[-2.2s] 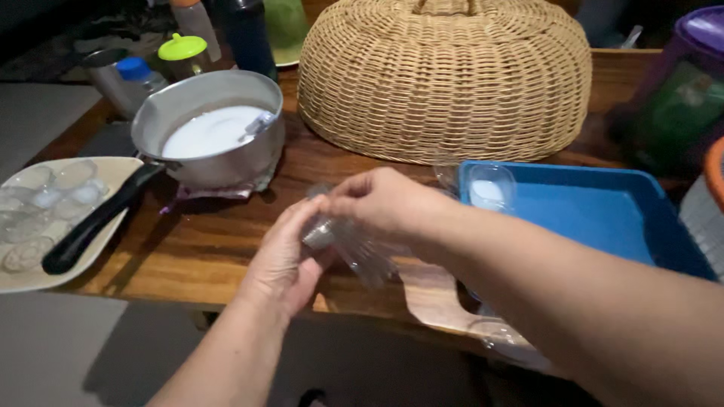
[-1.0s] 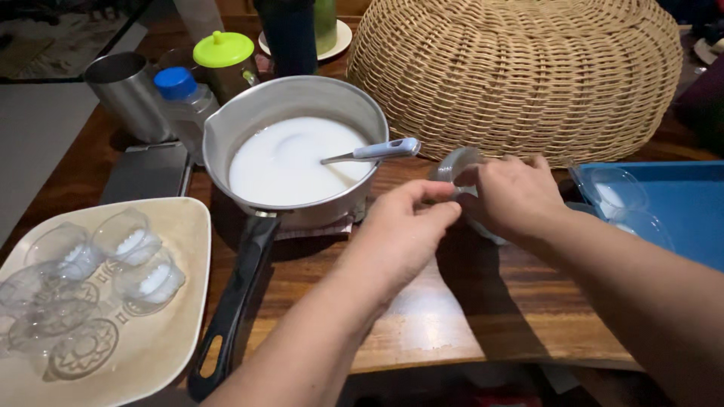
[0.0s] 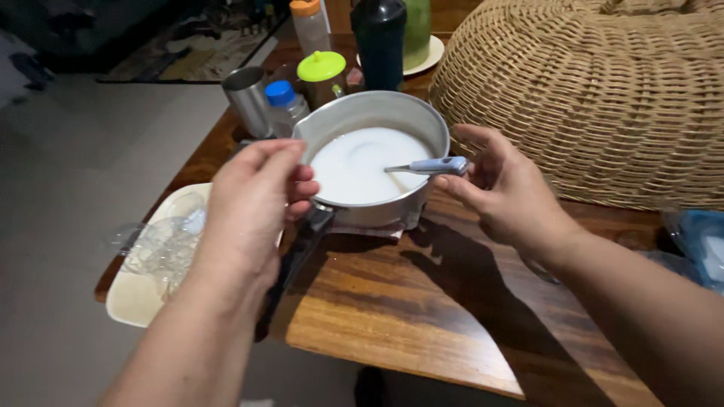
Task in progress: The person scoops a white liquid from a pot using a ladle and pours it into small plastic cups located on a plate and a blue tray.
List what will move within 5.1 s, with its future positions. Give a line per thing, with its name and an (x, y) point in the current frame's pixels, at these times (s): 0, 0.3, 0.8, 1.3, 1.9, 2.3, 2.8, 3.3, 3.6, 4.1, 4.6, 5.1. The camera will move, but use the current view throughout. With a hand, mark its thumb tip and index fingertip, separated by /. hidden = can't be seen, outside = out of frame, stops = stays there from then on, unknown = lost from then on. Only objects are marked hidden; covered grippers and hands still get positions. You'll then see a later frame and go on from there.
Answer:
metal ladle with light blue handle: (409, 168) (403, 157) (376, 145) (378, 141) (374, 147) (419, 141) (397, 131) (419, 152) (433, 130) (391, 127) (379, 134) (432, 127)
clear plastic cup with hinged lid: (236, 243) (236, 243) (236, 243) (237, 246) (220, 219) (228, 181) (261, 148) (284, 135) (280, 132) (273, 131) (274, 131) (281, 135)
left hand: (292, 146)/(302, 147) (203, 213)/(211, 221) (232, 254)/(237, 267) (228, 245)/(235, 248) (213, 214)/(222, 217) (220, 178)/(225, 182) (246, 135)/(253, 141) (268, 122)/(272, 124) (271, 128)/(271, 126) (261, 125)/(262, 126) (265, 129)/(264, 126) (267, 127)/(270, 127)
right hand: (441, 186)/(457, 138) (424, 158)/(428, 131) (377, 138)/(389, 124) (385, 126)/(394, 119) (390, 131)/(384, 128) (433, 112)/(430, 119) (406, 121)/(405, 118) (433, 120)/(430, 127) (440, 106)/(444, 108) (406, 136)/(399, 124) (395, 138)/(388, 127) (438, 128)/(443, 122)

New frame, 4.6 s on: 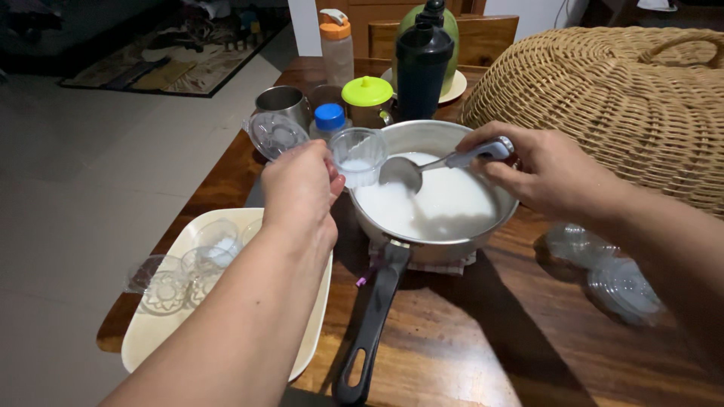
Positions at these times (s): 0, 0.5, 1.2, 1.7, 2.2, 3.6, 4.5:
metal ladle with light blue handle: (446, 162) (505, 158) (472, 195) (504, 146) (500, 130) (480, 140) (500, 146)
clear plastic cup with hinged lid: (358, 157) (363, 161) (363, 159) (358, 162) (360, 163) (357, 169) (363, 171)
right hand: (478, 168)/(463, 156) (526, 160)/(523, 154) (518, 159)/(501, 174) (567, 109)/(546, 119) (550, 133)/(535, 124) (515, 148)/(503, 137) (549, 139)/(539, 133)

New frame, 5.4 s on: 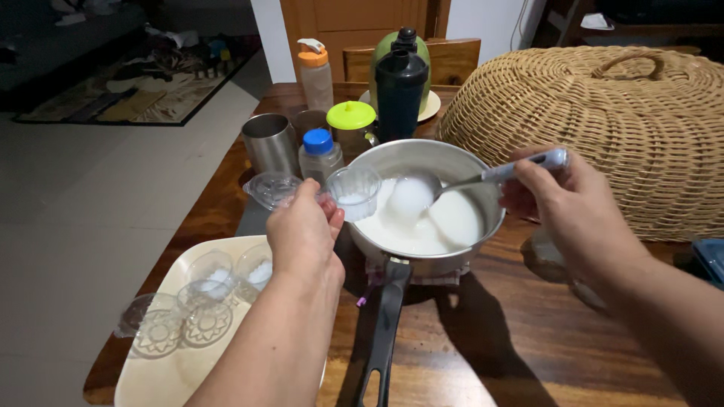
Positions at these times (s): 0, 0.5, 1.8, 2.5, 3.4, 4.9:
metal ladle with light blue handle: (477, 179) (472, 185) (500, 174) (518, 111) (506, 111) (471, 199)
clear plastic cup with hinged lid: (353, 193) (360, 196) (363, 194) (387, 192) (396, 181) (384, 176)
left hand: (311, 181)/(317, 185) (316, 182)/(322, 188) (323, 182)/(331, 189) (348, 178)/(358, 186) (362, 168)/(368, 177) (345, 159)/(353, 170)
right hand: (527, 163)/(511, 165) (497, 194)/(489, 183) (555, 141)/(540, 159) (592, 65)/(569, 83) (562, 98)/(550, 93) (514, 199)/(515, 194)

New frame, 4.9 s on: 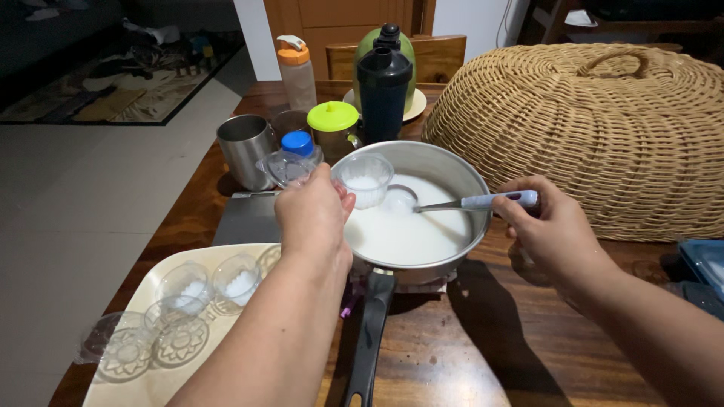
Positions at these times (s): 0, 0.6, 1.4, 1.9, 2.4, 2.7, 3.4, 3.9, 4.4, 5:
metal ladle with light blue handle: (455, 205) (479, 209) (479, 209) (479, 209) (479, 209) (479, 209) (479, 209) (457, 212) (448, 191) (454, 173)
clear plastic cup with hinged lid: (365, 180) (376, 175) (378, 177) (334, 187) (308, 199) (319, 197) (360, 193) (369, 194) (362, 198) (358, 198)
left hand: (324, 163)/(333, 175) (333, 158)/(341, 165) (335, 161)/(342, 170) (283, 166)/(293, 170) (251, 180)/(267, 180) (262, 178)/(273, 176) (310, 174)/(319, 175) (322, 181)/(328, 183) (317, 184)/(322, 186) (314, 182)/(320, 186)
right hand: (499, 203)/(500, 198) (487, 160)/(475, 149) (403, 185)/(374, 193) (370, 220)/(366, 183) (315, 229)/(311, 199) (328, 230)/(319, 203) (395, 224)/(392, 183) (487, 216)/(506, 204) (464, 163)/(457, 170) (478, 183)/(465, 172)

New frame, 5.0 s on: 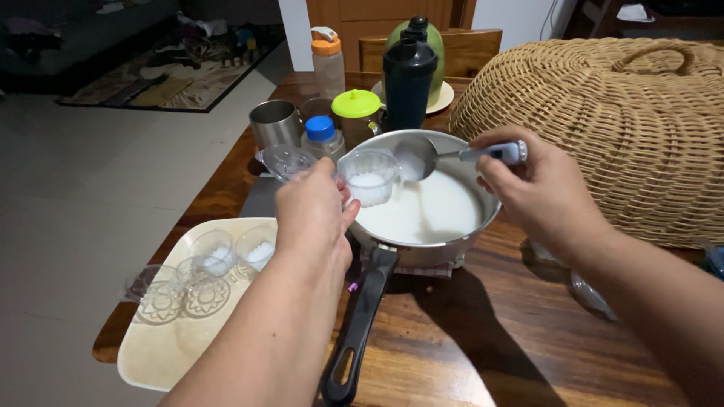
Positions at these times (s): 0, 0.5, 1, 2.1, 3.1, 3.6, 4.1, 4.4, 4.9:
metal ladle with light blue handle: (458, 154) (469, 165) (492, 114) (473, 135) (446, 205) (373, 231) stops
clear plastic cup with hinged lid: (369, 177) (364, 179) (375, 174) (388, 164) (318, 192) (277, 242) (276, 280) (287, 289) (272, 311)
left hand: (328, 159)/(334, 165) (326, 161)/(331, 167) (338, 158)/(346, 168) (354, 148)/(356, 153) (271, 181)/(280, 184) (228, 238)/(241, 236) (239, 275)/(250, 274) (226, 281)/(235, 288) (199, 294)/(203, 296)
right hand: (484, 168)/(474, 157) (504, 145)/(492, 147) (550, 80)/(527, 95) (507, 170)/(496, 149) (495, 190)/(517, 180) (286, 264)/(266, 174) (291, 305)/(272, 251) (300, 317)/(285, 261) (285, 343)/(265, 284)

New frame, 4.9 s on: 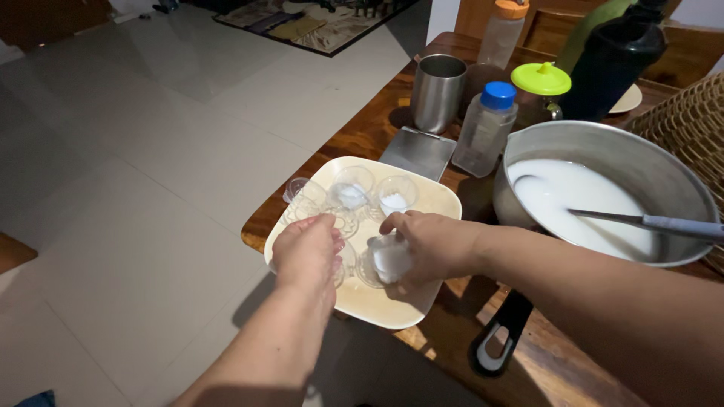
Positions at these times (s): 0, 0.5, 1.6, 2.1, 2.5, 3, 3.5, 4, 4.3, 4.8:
metal ladle with light blue handle: (633, 220) (633, 220) (633, 220) (633, 220) (640, 218) (645, 216) (648, 214) (679, 191) (709, 196) outside
clear plastic cup with hinged lid: (395, 197) (395, 200) (404, 180) (447, 148) (523, 151) (600, 173) (554, 168) (533, 162) (531, 162) (527, 162)
left hand: (330, 218)/(330, 221) (335, 208)/(332, 214) (342, 176)/(335, 181) (421, 120)/(439, 137) (497, 122)/(508, 129) (548, 132)/(556, 143) (512, 130)/(521, 138) (493, 127)/(501, 137) stops
right hand: (400, 293)/(387, 232) (403, 218)/(397, 184) (410, 202)/(408, 156) (445, 172)/(449, 114) (520, 186)/(530, 112) (594, 205)/(622, 133) (695, 231)/(711, 232) (689, 183)/(675, 186) (702, 202)/(696, 198) outside

